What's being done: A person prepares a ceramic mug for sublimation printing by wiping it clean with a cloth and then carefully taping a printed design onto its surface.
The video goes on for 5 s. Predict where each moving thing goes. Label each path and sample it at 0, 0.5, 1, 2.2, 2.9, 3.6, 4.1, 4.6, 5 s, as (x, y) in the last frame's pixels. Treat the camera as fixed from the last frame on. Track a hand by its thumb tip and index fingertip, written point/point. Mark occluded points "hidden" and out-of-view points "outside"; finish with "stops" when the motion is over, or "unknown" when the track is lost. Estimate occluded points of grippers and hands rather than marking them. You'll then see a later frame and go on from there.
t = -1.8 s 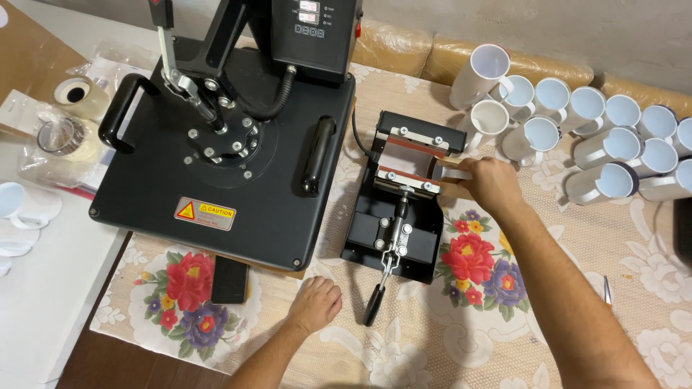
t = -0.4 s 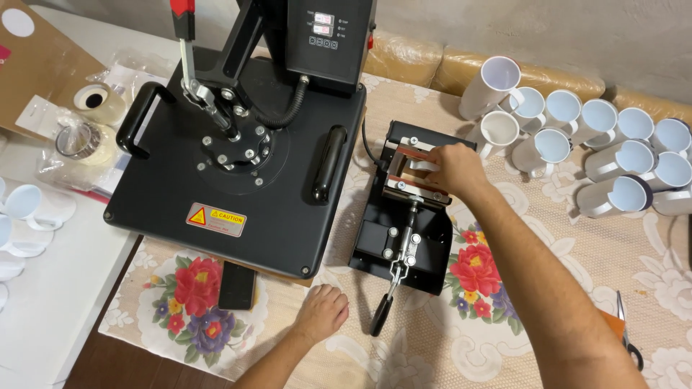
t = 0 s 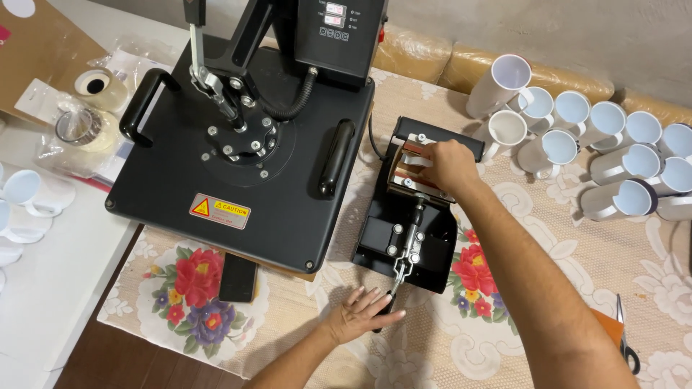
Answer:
white mug: (417, 164) (419, 166) (422, 166) (432, 162) stops
black mug press lever: (384, 310) (380, 328) (393, 343) (436, 212) (434, 218) stops
left hand: (343, 312)/(400, 318) (364, 318)/(395, 322) (406, 375)/(403, 313) (452, 218)/(421, 233) (368, 91)/(353, 87) (375, 83)/(353, 70) (364, 80)/(339, 83) (361, 83)/(336, 83) (363, 86)/(341, 86)
right hand: (427, 173)/(426, 163) (432, 173)/(425, 164) (432, 170)/(428, 156) (518, 247)/(523, 236) (538, 334)/(582, 325) (539, 335)/(572, 325) (560, 328)/(570, 328) (556, 331)/(568, 328) (558, 327)/(561, 325)

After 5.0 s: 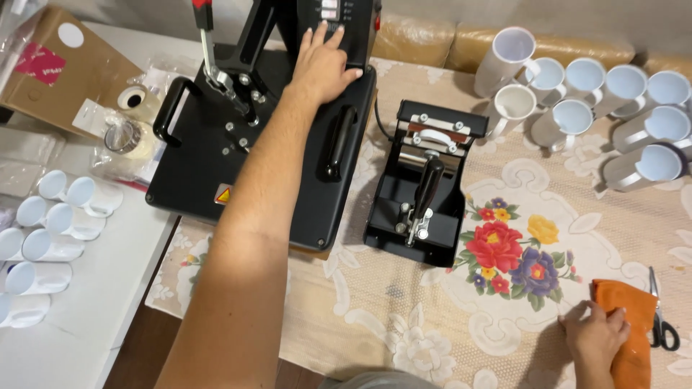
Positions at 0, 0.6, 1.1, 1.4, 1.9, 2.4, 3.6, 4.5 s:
orange cloth: (630, 322) (648, 319) (564, 338) (552, 382) outside outside (587, 294) (569, 286)
left hand: (360, 73)/(340, 75) (369, 284)/(371, 281) (460, 317)/(469, 310) (451, 322)/(454, 313) (490, 323)/(490, 315) (489, 345)/(490, 322) (438, 330)/(446, 303) (437, 329)/(445, 303)
right hand: (580, 302)/(586, 301) (610, 334)/(637, 332) (555, 304)/(520, 308) (516, 321)/(466, 317) (549, 336)/(526, 322) (578, 308)/(593, 301) (529, 291)/(548, 269) (530, 292)/(549, 269)

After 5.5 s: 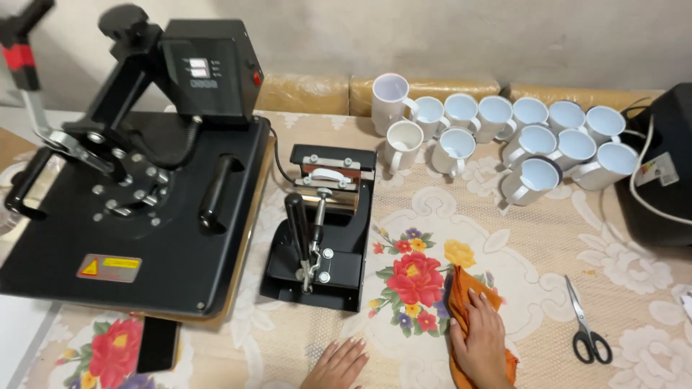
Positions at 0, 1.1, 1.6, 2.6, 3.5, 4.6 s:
orange cloth: (476, 317) (468, 333) (466, 332) (472, 338) (471, 332) (477, 321)
left hand: (367, 385)/(367, 354) outside/(364, 357) (344, 381)/(349, 344) outside/(364, 365) outside/(368, 356) (357, 383)/(360, 357)
right hand: (455, 322)/(464, 304) (459, 324)/(459, 304) (463, 330)/(456, 311) (464, 332)/(461, 316) (453, 343)/(463, 308) (453, 169)/(452, 171)

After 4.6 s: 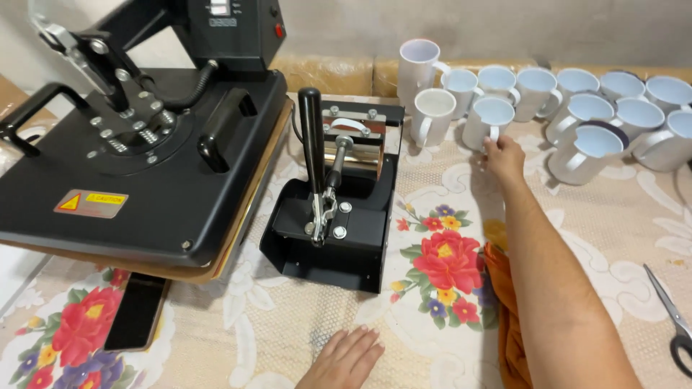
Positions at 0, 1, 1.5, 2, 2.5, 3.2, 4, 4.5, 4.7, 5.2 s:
white mug: (489, 123) (465, 324) (467, 336) (472, 304) (471, 311) (470, 321) (473, 319) (468, 316) (465, 311) (497, 285)
printed design paper: hidden outside outside (509, 339) (511, 342) (507, 323) (507, 323) (507, 323) (507, 323) (448, 349)
left hand: (375, 380)/(380, 349) (474, 375)/(441, 280) outside/(413, 274) (440, 335)/(430, 307) (438, 338)/(449, 328) (455, 354)/(430, 301) (467, 337)/(458, 327) (465, 343)/(461, 334) (468, 365)/(413, 299) (461, 346)/(454, 329)
right hand: (489, 138)/(487, 143) (525, 330)/(514, 357) (516, 373)/(497, 374) (480, 358)/(483, 342) (474, 358)/(475, 345) (471, 371)/(472, 358) (480, 370)/(461, 362) (480, 371)/(459, 357) (472, 371)/(476, 355) (519, 340)/(503, 335)

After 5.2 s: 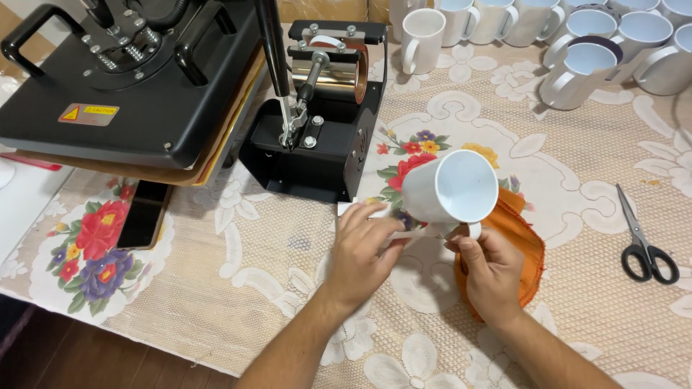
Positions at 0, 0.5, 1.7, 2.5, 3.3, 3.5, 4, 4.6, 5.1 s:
white mug: (450, 189) (478, 179) (385, 233) (393, 246) (406, 270) (415, 277) (396, 266) (382, 274) (377, 272)
printed design paper: (378, 224) (383, 234) (341, 244) stops
small piece of white tape: hidden hidden (431, 256) (448, 262) (489, 197) (485, 200) (488, 213) (456, 255) (448, 246)
left hand: (410, 242)/(404, 226) (419, 248)/(424, 250) (409, 272)/(387, 205) (413, 289)/(404, 223) (434, 298)/(368, 233) (438, 300)/(378, 248) (345, 264)/(436, 236) (326, 257)/(455, 254) (324, 259)/(449, 239)
right hand: (464, 238)/(454, 237) (465, 219)/(467, 232) (433, 279)/(451, 244) (455, 267)/(453, 258) (496, 200)/(489, 194) (493, 203)/(482, 199) (499, 221)/(487, 214) (470, 263)/(464, 256) (459, 288)/(467, 272)

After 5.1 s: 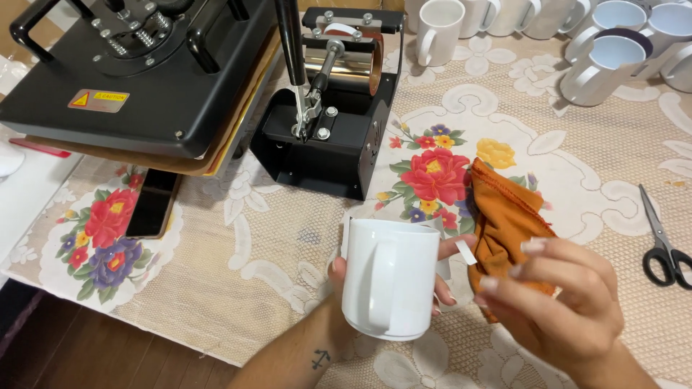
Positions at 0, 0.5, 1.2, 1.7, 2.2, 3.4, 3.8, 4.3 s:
white mug: (389, 278) (418, 292) (404, 284) (419, 293) (418, 292) (436, 304) (431, 301) (429, 300)
small piece of white tape: (466, 253) (486, 261) (484, 261) (493, 274) (490, 274) hidden hidden hidden
left hand: (335, 264)/(465, 245) (343, 273)/(470, 266) (363, 297)/(475, 303) (370, 266)/(473, 273) (370, 266)/(469, 271) (403, 270)/(467, 286) (390, 273)/(471, 278) (390, 276)/(474, 273)
right hand: (476, 298)/(486, 281) (481, 333)/(451, 319) (457, 327)/(470, 302) (460, 336)/(449, 313) (450, 336)/(447, 313) (500, 353)/(465, 337) (484, 340)/(457, 330) (484, 339)/(457, 333)

